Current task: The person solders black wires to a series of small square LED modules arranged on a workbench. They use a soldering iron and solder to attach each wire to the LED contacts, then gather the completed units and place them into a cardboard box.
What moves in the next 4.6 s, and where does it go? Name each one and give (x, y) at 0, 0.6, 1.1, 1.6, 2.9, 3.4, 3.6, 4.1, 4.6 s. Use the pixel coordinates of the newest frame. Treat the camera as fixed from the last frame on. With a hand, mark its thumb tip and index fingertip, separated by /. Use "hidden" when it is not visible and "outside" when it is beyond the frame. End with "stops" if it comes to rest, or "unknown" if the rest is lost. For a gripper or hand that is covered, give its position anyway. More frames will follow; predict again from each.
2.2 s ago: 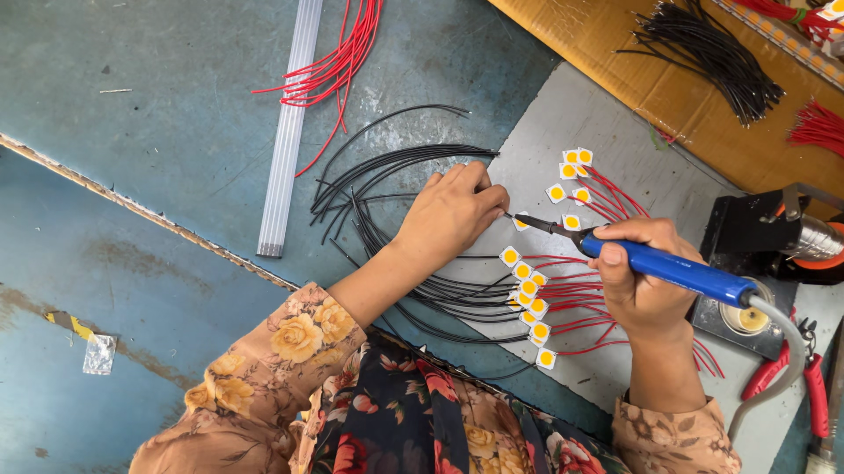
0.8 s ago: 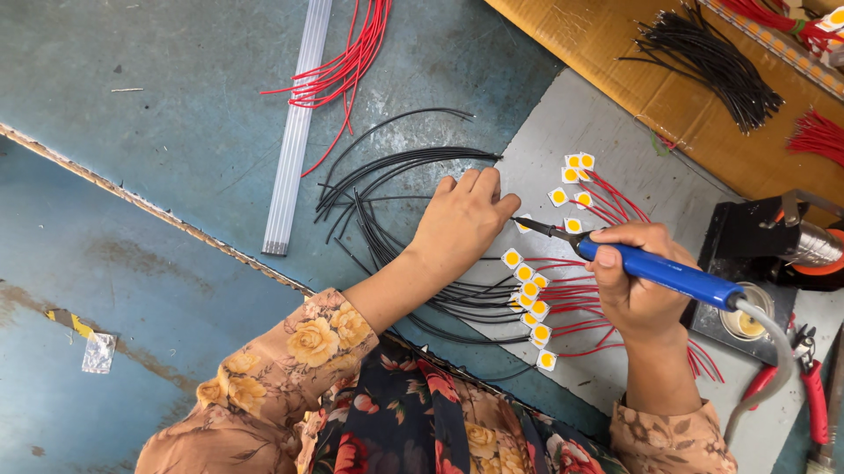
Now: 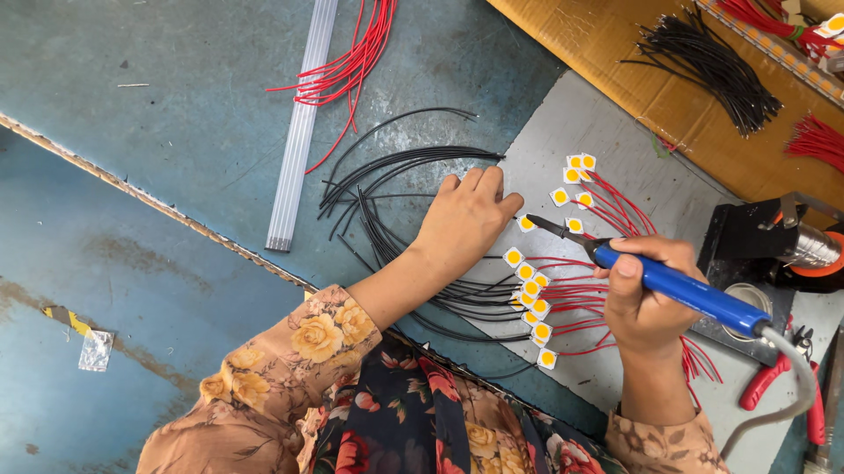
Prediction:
blue soldering iron: (654, 276) (748, 314) outside outside outside outside outside outside outside
square LED module with red wire: (526, 222) (527, 240) (542, 246) (560, 253) stops
square LED module with red wire: (584, 200) (584, 200) (584, 200) (584, 200) hidden (551, 197) (549, 193) (544, 207) (540, 222)
thin black wire: (396, 195) (402, 212) (497, 245) stops
left hand: (498, 218)/(505, 209) (486, 243)/(497, 232) (582, 237)/(593, 228) (550, 212)/(545, 195) (556, 197)/(560, 189) (546, 199)/(550, 197) (545, 186)/(554, 179) (566, 193)/(574, 184) (571, 175)/(577, 162)
right hand: (620, 258)/(626, 245) (756, 315)/(742, 299) outside outside outside outside outside outside outside

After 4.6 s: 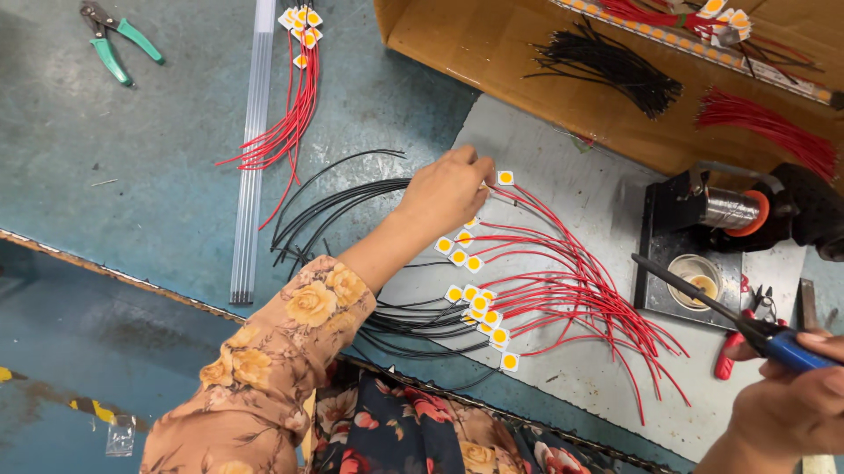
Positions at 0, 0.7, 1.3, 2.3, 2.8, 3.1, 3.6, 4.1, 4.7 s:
blue soldering iron: (783, 348) (791, 351) (780, 346) (768, 331) (766, 332) (766, 330) (771, 331) (764, 324) (762, 317)
square LED module with red wire: (444, 245) (444, 245) (444, 245) (444, 246) (444, 265) (444, 265) (446, 244) (444, 247) (442, 251)
square LED module with red wire: (484, 187) (474, 212) stops
thin black wire: (324, 169) (324, 169) (324, 169) (324, 169) (324, 169) (324, 169) (324, 169) (324, 169) (301, 204)
left hand: (484, 195)/(486, 182) (495, 172)/(505, 171) (450, 208)/(453, 200) (438, 253)/(443, 240) (439, 250)/(459, 232) (431, 264)/(431, 247) (439, 248)/(434, 235) (445, 257)/(453, 247) (390, 156)/(387, 142)
right hand: (839, 384)/(793, 352) (838, 393)/(797, 353) (826, 372)/(777, 343) (819, 360)/(769, 339) (818, 361)/(773, 338) (806, 346)/(764, 334) (799, 337)/(762, 338) (797, 331)/(761, 340) (787, 315)/(758, 330)

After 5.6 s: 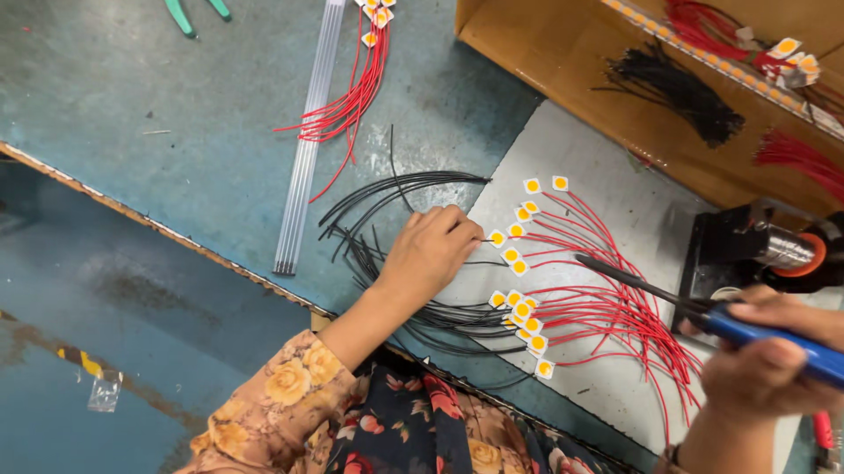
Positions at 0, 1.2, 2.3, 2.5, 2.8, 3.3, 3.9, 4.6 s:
blue soldering iron: (733, 325) (617, 285) (597, 286) (591, 288) (602, 285) (592, 285) (597, 285) (686, 303)
thin black wire: (405, 200) (393, 220) (390, 228) stops
left hand: (477, 249)/(476, 239) (476, 260)/(484, 251) (477, 261)/(482, 252) (479, 260)/(482, 253) (480, 259)/(483, 250) (481, 258)/(483, 250) (482, 256)/(486, 248) (481, 271)/(483, 254)
right hand: (780, 356)/(764, 325) (569, 273)/(583, 263) (553, 271)/(568, 264) (547, 273)/(563, 266) (555, 267)/(572, 260) (547, 269)/(563, 263) (552, 268)/(568, 265) (685, 292)/(687, 281)

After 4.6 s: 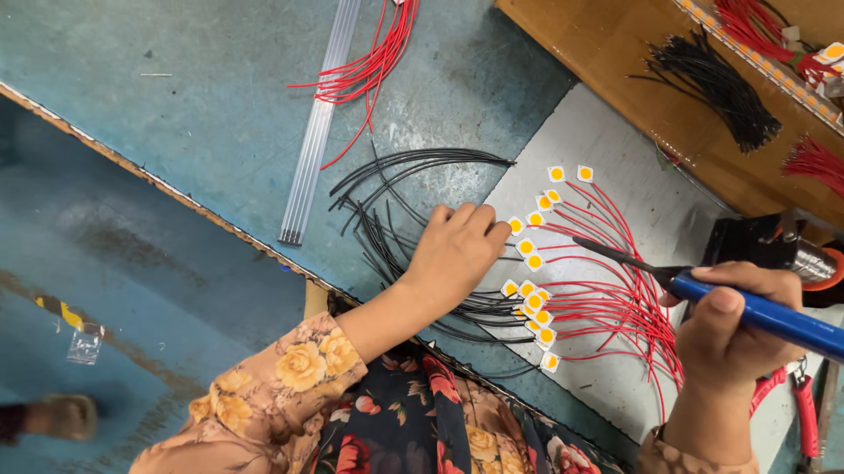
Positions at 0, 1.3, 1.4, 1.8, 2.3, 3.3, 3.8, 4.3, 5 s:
blue soldering iron: (719, 298) (615, 294) (613, 293) (640, 298) (703, 309) (756, 325) (725, 313) (643, 262) (623, 262)
square LED module with red wire: (526, 246) (526, 246) (526, 246) (526, 246) (521, 252) (522, 263) stops
thin black wire: (407, 207) (408, 214) (406, 214) (405, 215) (403, 222) (430, 244) hidden hidden hidden
left hand: (500, 251)/(503, 234) (495, 245)/(494, 244) (494, 247)/(495, 244) (494, 246)/(495, 242) (487, 256)/(490, 250) (494, 90)/(494, 91) (493, 230)/(491, 221) (490, 231)/(484, 222) (488, 232)/(482, 224)
right hand: (724, 287)/(718, 276) (568, 278)/(585, 270) (565, 279)/(582, 271) (597, 280)/(613, 269) (697, 318)/(723, 287) (792, 352)/(779, 324) (734, 321)/(763, 288) (601, 247)/(611, 237) (582, 247)/(594, 239)

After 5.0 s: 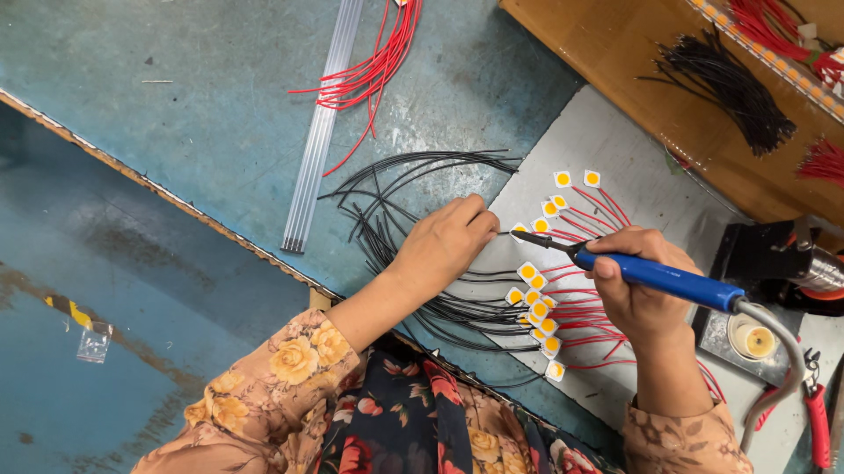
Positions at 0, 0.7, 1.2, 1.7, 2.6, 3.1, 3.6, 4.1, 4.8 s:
blue soldering iron: (630, 269) (612, 270) (636, 272) (745, 308) (791, 336) (795, 344) (796, 340) (763, 325) (637, 287)
square LED module with red wire: (520, 232) (520, 232) (520, 232) (521, 235) (520, 264) stops
square LED module with red wire: (550, 208) (550, 208) (550, 208) (550, 208) (548, 208) (517, 227) stops
thin black wire: (398, 211) (397, 211) (397, 211) (400, 211) (430, 243) (430, 243) (430, 243) hidden hidden
thin black wire: hidden hidden hidden hidden hidden hidden hidden (411, 226) (411, 206)
left hand: (493, 238)/(487, 230) (480, 239)/(491, 224) (480, 237)/(491, 223) (499, 242)/(497, 228) (529, 238)/(541, 226) (520, 221)/(524, 205) (484, 132)/(481, 123) (511, 240)/(510, 228) (502, 245)/(497, 236)
right hand: (588, 254)/(601, 245) (572, 254)/(585, 251) (596, 258)/(608, 247) (753, 307)/(752, 286) (829, 358)/(817, 325) outside/(812, 337) outside/(809, 338) (790, 346)/(774, 312) (596, 269)/(609, 263)

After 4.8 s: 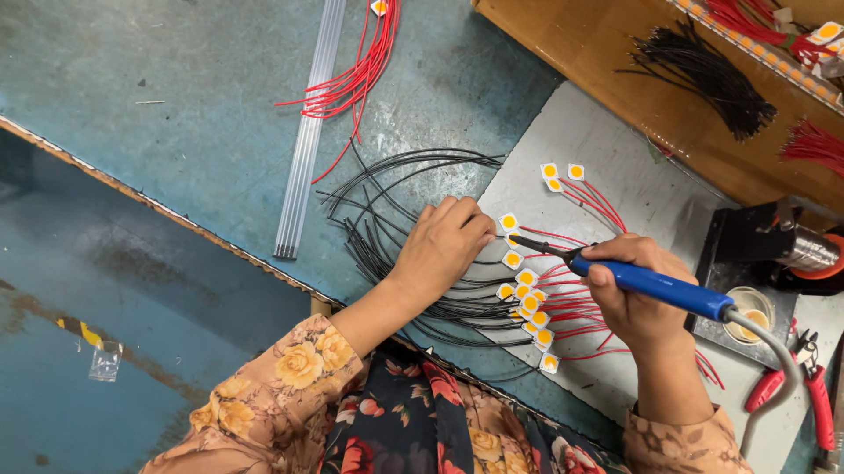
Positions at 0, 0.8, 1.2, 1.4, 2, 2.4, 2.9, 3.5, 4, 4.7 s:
blue soldering iron: (625, 276) (612, 278) (602, 279) (612, 277) (598, 278) (654, 294) (686, 294) (717, 297) (745, 302) (672, 261)
thin black wire: hidden hidden hidden hidden hidden hidden hidden hidden (508, 65) (390, 181)
left hand: (492, 240)/(487, 232) (489, 241)/(488, 233) (479, 243)/(487, 232) (480, 243)/(486, 233) (480, 242)/(485, 236) (479, 241)/(484, 234) (480, 241)/(487, 232) (482, 175)/(476, 155) (494, 89)/(496, 81) (482, 216)/(479, 209)
right hand: (584, 260)/(597, 253) (568, 264)/(581, 257) (560, 267)/(575, 259) (568, 265)/(583, 254) (557, 264)/(568, 258) (626, 283)/(634, 260) (672, 291)/(677, 270) (709, 304)/(719, 281) (747, 306)/(747, 281) (648, 249)/(648, 235)

